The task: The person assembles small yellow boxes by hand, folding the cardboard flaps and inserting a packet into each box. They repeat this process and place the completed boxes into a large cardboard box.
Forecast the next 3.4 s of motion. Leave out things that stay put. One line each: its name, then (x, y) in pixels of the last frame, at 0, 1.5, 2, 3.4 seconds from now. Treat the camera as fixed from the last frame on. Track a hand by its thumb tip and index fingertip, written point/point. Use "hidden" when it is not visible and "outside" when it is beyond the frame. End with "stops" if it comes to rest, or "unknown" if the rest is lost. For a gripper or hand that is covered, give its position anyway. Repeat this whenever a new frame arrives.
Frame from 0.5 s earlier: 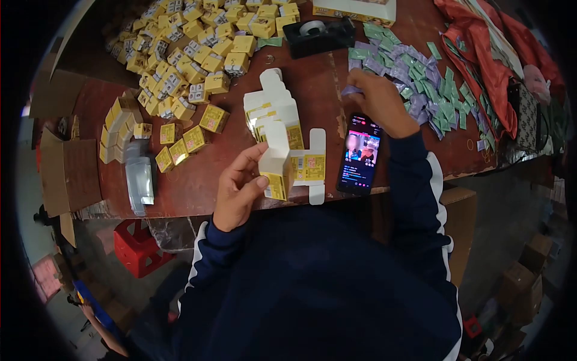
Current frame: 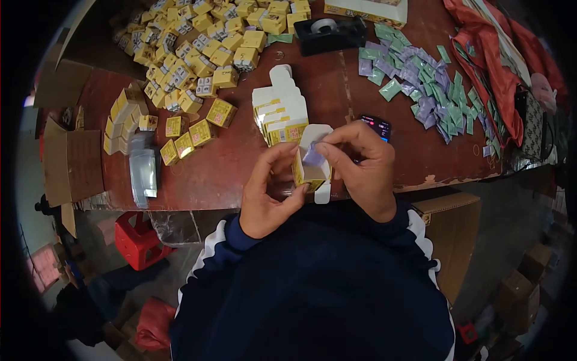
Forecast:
small yellow cardboard box: (310, 168) (309, 179) stops
left hand: (305, 188)/(292, 142) (297, 187)/(287, 171) (301, 188)/(290, 166) (299, 180)/(300, 166)
right hand: (324, 146)/(325, 141) (307, 193)/(300, 169) (310, 172)/(301, 159) (310, 181)/(300, 159)

